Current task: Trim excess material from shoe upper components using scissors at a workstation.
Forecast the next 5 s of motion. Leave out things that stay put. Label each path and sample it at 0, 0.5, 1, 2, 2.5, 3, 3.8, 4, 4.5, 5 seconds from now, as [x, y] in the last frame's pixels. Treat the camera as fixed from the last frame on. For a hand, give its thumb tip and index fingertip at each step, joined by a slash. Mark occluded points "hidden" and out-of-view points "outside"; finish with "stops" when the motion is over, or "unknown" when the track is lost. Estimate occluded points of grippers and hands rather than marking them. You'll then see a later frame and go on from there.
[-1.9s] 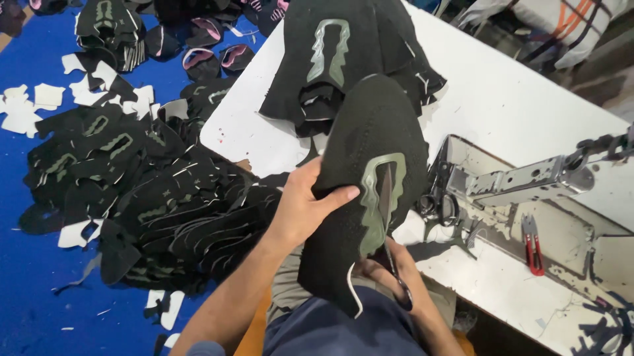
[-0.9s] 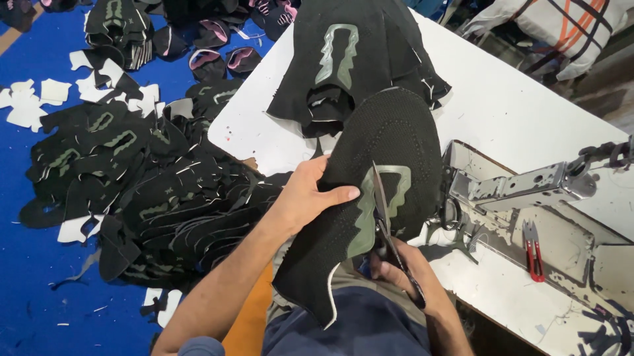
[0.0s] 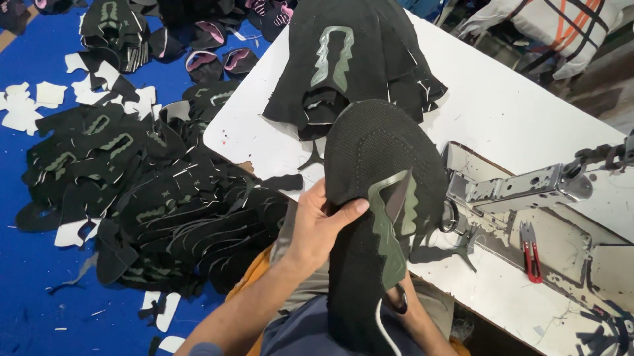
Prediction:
large black-handled scissors: [395, 213] [389, 245] [398, 195] [406, 179] [404, 204] [394, 197] [391, 201] [389, 201] [403, 193] [404, 191]
black shoe upper with green trim: [378, 210] [362, 218] [377, 212] [390, 203] [406, 203] [405, 198] [405, 187] [389, 191] [396, 178] [387, 181]
left hand: [362, 203]/[360, 181] [356, 204]/[359, 182] [369, 208]/[371, 178] [358, 195]/[358, 166] [361, 214]/[353, 176] [357, 211]/[356, 181] [361, 192]/[355, 174] [363, 194]/[344, 182] [367, 196]/[369, 164] [367, 199]/[367, 178]
right hand: [371, 257]/[371, 234] [378, 268]/[373, 257] [374, 243]/[365, 225] [354, 257]/[351, 264] [372, 265]/[368, 273] [374, 257]/[375, 250] [372, 267]/[366, 262] [375, 266]/[375, 252] [374, 250]/[379, 233] [367, 230]/[377, 213]

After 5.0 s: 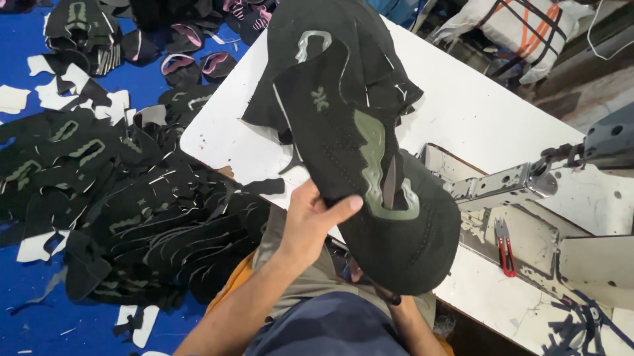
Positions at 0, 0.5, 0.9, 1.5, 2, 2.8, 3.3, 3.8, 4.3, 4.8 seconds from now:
large black-handled scissors: [389, 193] [390, 200] [385, 203] [381, 203] [402, 205] [391, 220] [401, 206] [389, 211] [382, 214] [364, 218]
black shoe upper with green trim: [376, 183] [368, 189] [368, 192] [367, 189] [380, 213] [374, 213] [380, 228] [380, 227] [376, 233] [363, 239]
left hand: [357, 201]/[356, 180] [360, 196]/[356, 186] [359, 200]/[357, 188] [360, 195]/[361, 177] [369, 211]/[370, 193] [364, 203]/[366, 185] [367, 209]/[366, 190] [364, 210]/[362, 195] [357, 213]/[357, 193] [341, 206]/[345, 173]
right hand: [354, 232]/[364, 215] [367, 236]/[377, 217] [370, 258]/[373, 231] [367, 238]/[383, 210] [362, 245]/[366, 218] [375, 276]/[382, 254] [368, 352]/[375, 332] unknown

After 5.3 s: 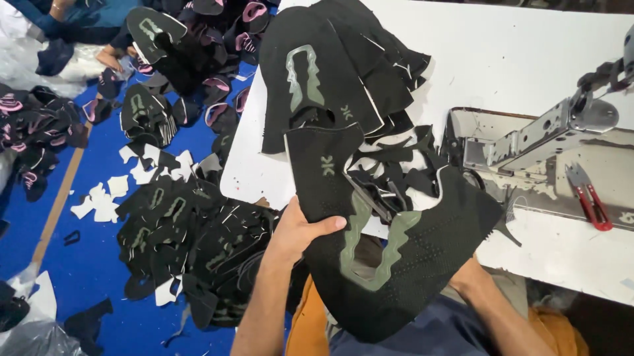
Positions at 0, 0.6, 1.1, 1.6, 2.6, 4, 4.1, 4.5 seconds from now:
large black-handled scissors: [388, 203] [401, 187] [444, 199] [419, 212] [385, 219] [406, 206] [409, 205] [401, 209]
black shoe upper with green trim: [374, 247] [89, 206] hidden hidden hidden hidden hidden hidden
black shoe upper with green trim: [304, 79] [304, 79] [304, 79] [297, 93] [299, 171] [315, 190] [318, 188] [328, 183]
left hand: [343, 223]/[338, 190] outside [241, 159]/[214, 148] [278, 112]/[247, 106] [311, 215]/[304, 197] [325, 223]/[318, 210] [328, 223]/[319, 210] [327, 223]/[314, 208]
right hand: [418, 249]/[418, 233] [417, 194]/[404, 224] [443, 212]/[438, 233] [411, 240]/[405, 246] [382, 276]/[375, 251] [395, 271]/[391, 242] [389, 262]/[385, 238] [383, 262]/[381, 263]

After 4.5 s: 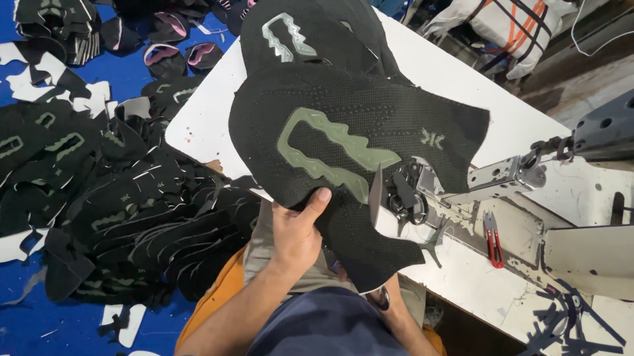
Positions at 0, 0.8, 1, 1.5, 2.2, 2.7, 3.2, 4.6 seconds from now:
large black-handled scissors: [375, 208] [382, 208] [382, 211] [379, 240] [370, 240] stops
black shoe upper with green trim: [337, 158] [346, 164] [354, 166] [344, 164] [348, 162] [354, 176] [354, 179] [357, 195]
left hand: [327, 196]/[317, 177] [336, 196]/[331, 180] [339, 203]/[336, 183] [332, 190]/[331, 171] [325, 186]/[325, 165] [337, 192]/[331, 163] [337, 192]/[332, 161] [336, 199]/[338, 168]
right hand: [345, 253]/[342, 254] [350, 283]/[348, 279] [361, 276]/[360, 274] [377, 272]/[370, 256] [362, 266]/[366, 273] [361, 269]/[355, 269] [365, 268]/[360, 273] [367, 268]/[369, 272]

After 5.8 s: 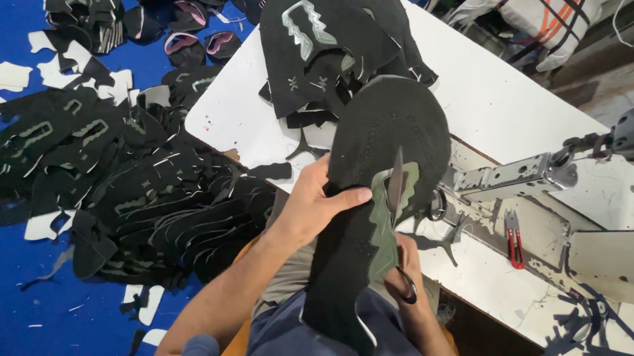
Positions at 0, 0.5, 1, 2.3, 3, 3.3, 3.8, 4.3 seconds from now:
large black-handled scissors: [394, 222] [390, 234] [391, 235] [407, 180] [403, 183] [385, 194] [392, 196] [408, 173]
black shoe upper with green trim: [376, 198] [373, 204] [377, 193] [399, 201] [408, 188] [402, 186] [401, 174] [387, 163]
left hand: [367, 196]/[367, 167] [364, 195]/[365, 157] [360, 195]/[363, 170] [371, 195]/[370, 173] [366, 200]/[364, 169] [354, 179]/[352, 145] [365, 191]/[357, 172] [368, 183]/[367, 152]
right hand: [375, 263]/[368, 245] [378, 262]/[372, 246] [380, 264]/[376, 261] [374, 262]/[360, 253] [373, 258]/[363, 255] [372, 258]/[371, 251] [374, 260]/[374, 248] [374, 261]/[371, 253]

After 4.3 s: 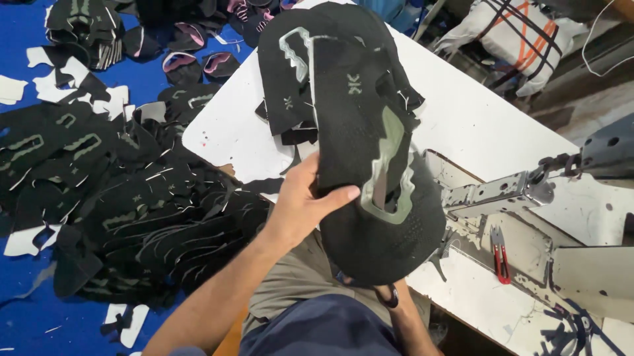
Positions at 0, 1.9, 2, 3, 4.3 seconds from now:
large black-handled scissors: [393, 183] hidden hidden [397, 202] [376, 214]
black shoe upper with green trim: [374, 173] [364, 201] [365, 196] [380, 225] [365, 240]
left hand: [356, 193]/[355, 162] [350, 203]/[353, 189] [349, 200]/[353, 185] [364, 217]/[363, 196] [348, 206]/[344, 195]

